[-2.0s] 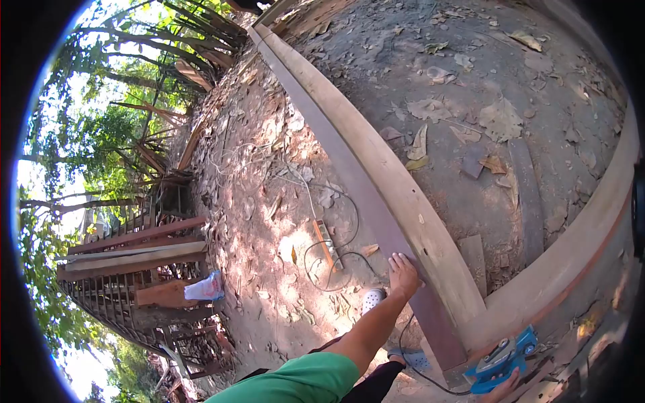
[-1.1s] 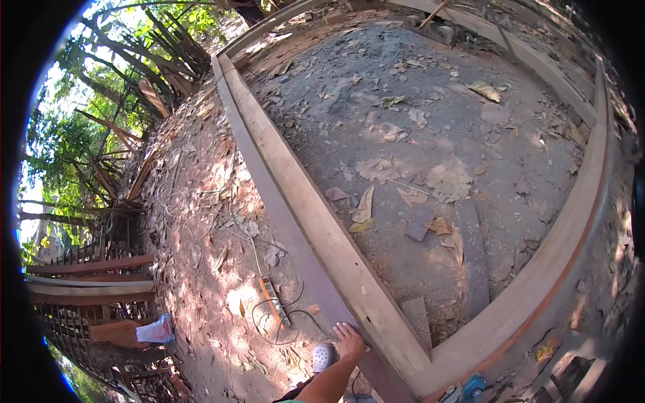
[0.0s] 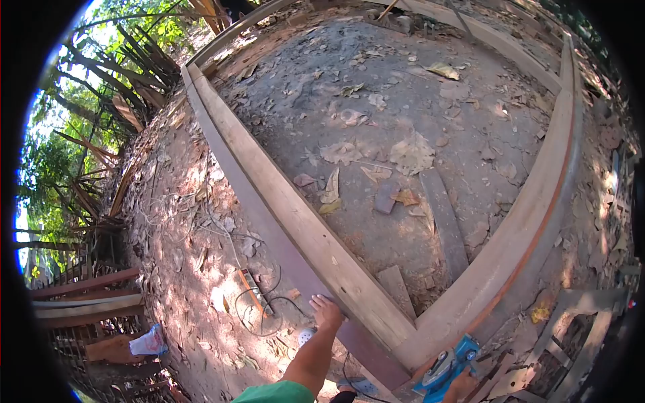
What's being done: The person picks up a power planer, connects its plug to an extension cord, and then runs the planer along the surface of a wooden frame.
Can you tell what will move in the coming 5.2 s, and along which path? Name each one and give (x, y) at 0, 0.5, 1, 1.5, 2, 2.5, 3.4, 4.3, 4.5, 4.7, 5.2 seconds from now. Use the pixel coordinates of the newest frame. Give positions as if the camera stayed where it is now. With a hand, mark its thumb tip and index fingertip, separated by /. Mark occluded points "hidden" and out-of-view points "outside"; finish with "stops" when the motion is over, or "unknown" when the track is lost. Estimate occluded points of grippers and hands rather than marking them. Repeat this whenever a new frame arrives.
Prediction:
blue electric power planer: (447, 371) (449, 369) (449, 369) (447, 371) (449, 371) (449, 370) (448, 370) (458, 376) (459, 378) (458, 382) outside
left hand: (345, 320)/(318, 295) (346, 319)/(318, 295) (344, 317)/(318, 296) (341, 317)/(319, 295) (346, 319)/(318, 296) (346, 317)/(318, 295) (346, 318)/(318, 296) (345, 317)/(321, 296) (366, 330)/(340, 317) (374, 332)/(360, 318) (376, 333)/(366, 319)
right hand: (469, 366)/(469, 374) (469, 370)/(467, 375) (470, 370)/(468, 376) (469, 365)/(469, 372) (468, 370)/(467, 376) (469, 368)/(467, 375) (468, 367)/(467, 372) (466, 374)/(461, 375) (457, 379)/(449, 380) (454, 385)/(449, 383) outside

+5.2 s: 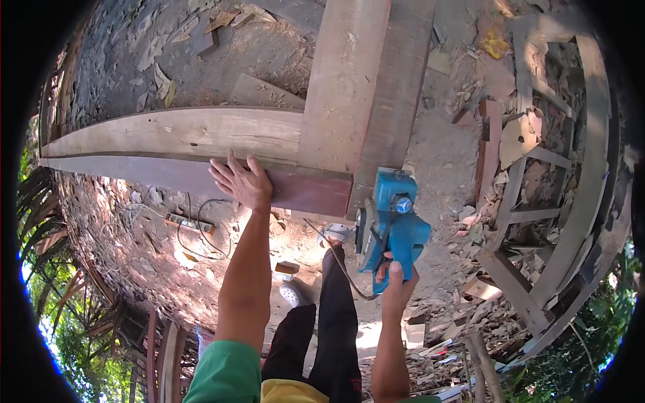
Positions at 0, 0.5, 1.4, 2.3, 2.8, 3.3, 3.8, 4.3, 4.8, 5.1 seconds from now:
blue electric power planer: (392, 230) (352, 253) (370, 165) (374, 203) (400, 112) (379, 234) (407, 142) (412, 142) (384, 251) (385, 249)
right hand: (394, 261)/(387, 256) (349, 281)/(346, 286) (379, 170)/(373, 188) (360, 224)/(359, 225) (405, 96)/(395, 119) (377, 259)/(371, 265) (418, 142)/(408, 162) (420, 132)/(410, 156) (374, 273)/(370, 270) (374, 270)/(371, 268)

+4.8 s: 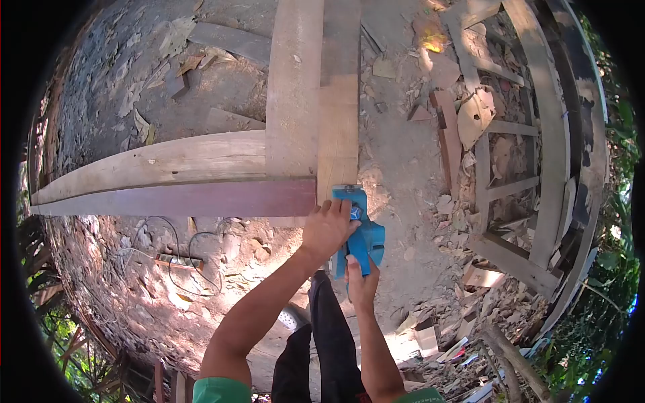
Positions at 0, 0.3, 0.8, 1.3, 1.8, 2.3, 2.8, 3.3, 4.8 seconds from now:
blue electric power planer: (356, 234) (357, 232) (355, 211) (350, 158) (337, 68) (320, 231) (316, 154) (317, 65) (316, 91)
left hand: (358, 227)/(346, 210) (353, 222)/(348, 208) (274, 166)/(258, 155) (250, 174)/(237, 160) stops
right hand: (350, 256)/(348, 257) (350, 253)/(349, 256) (356, 233)/(352, 240) (361, 162)/(357, 181) (355, 35)/(354, 56) (326, 252)/(323, 262) (331, 152)/(328, 173) (332, 31)/(330, 52) (332, 72)/(329, 94)

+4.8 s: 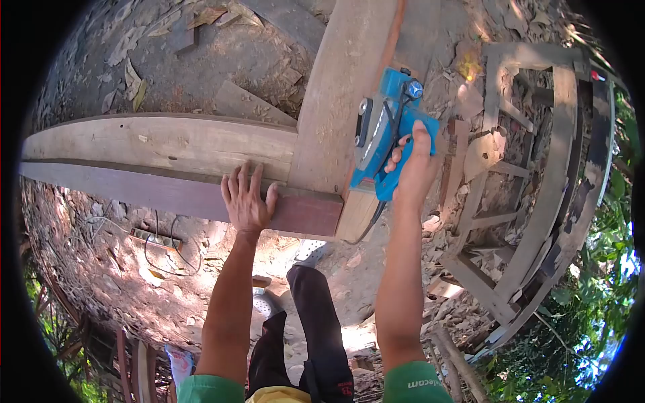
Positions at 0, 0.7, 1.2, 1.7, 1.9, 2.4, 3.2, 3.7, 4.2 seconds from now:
blue electric power planer: (394, 134) (408, 118) (379, 233) (419, 143) (426, 116) (427, 107) (396, 195) (429, 111) (439, 52)
right hand: (421, 123)/(405, 142) (434, 95)/(420, 117) (384, 257)/(374, 265) (442, 137)/(427, 155) (453, 101)/(437, 120) (457, 88)/(443, 107) (409, 211)/(396, 224) (450, 102)/(436, 122) (468, 34)/(453, 51)

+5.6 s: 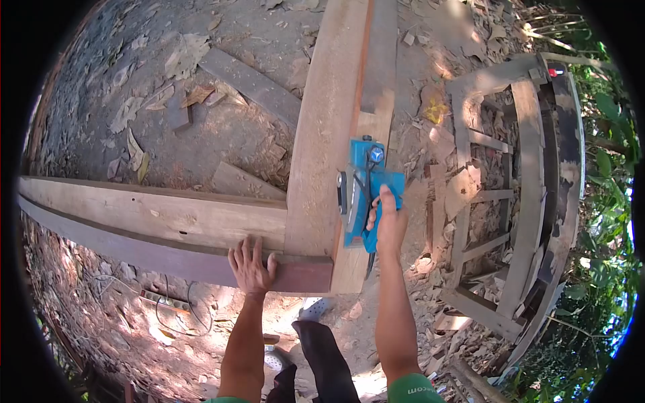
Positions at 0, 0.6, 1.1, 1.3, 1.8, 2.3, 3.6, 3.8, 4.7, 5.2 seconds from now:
blue electric power planer: (369, 192) (375, 143) (379, 103) (372, 181) (351, 291) (363, 244) (381, 127) (381, 117) (381, 157) (365, 296)
right hand: (386, 187)/(377, 205) (393, 123)/(384, 141) (397, 70)/(391, 90) (386, 166)/(377, 185) (354, 312)/(348, 322) (367, 255)/(359, 266) (392, 103)/(385, 125) (393, 91)/(385, 113) (390, 139)/(383, 161) (366, 319)/(361, 320)

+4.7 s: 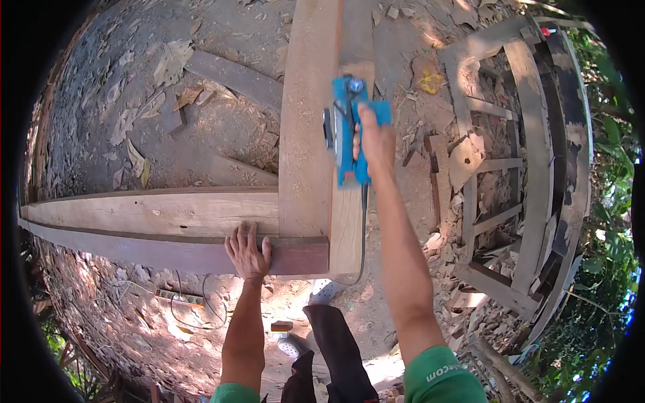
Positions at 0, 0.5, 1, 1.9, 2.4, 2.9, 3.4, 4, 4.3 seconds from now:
blue electric power planer: (356, 127) (363, 275) (374, 203) (353, 244) (345, 257) (346, 200) (347, 133) (350, 109) (343, 276)
right hand: (362, 107)/(358, 131) (364, 299)/(361, 300) (380, 208)/(375, 222) (355, 260)/(350, 266) (347, 277)/(342, 287) (353, 202)/(349, 218) (358, 116)/(354, 137) (358, 76)/(355, 100) (346, 299)/(343, 307)

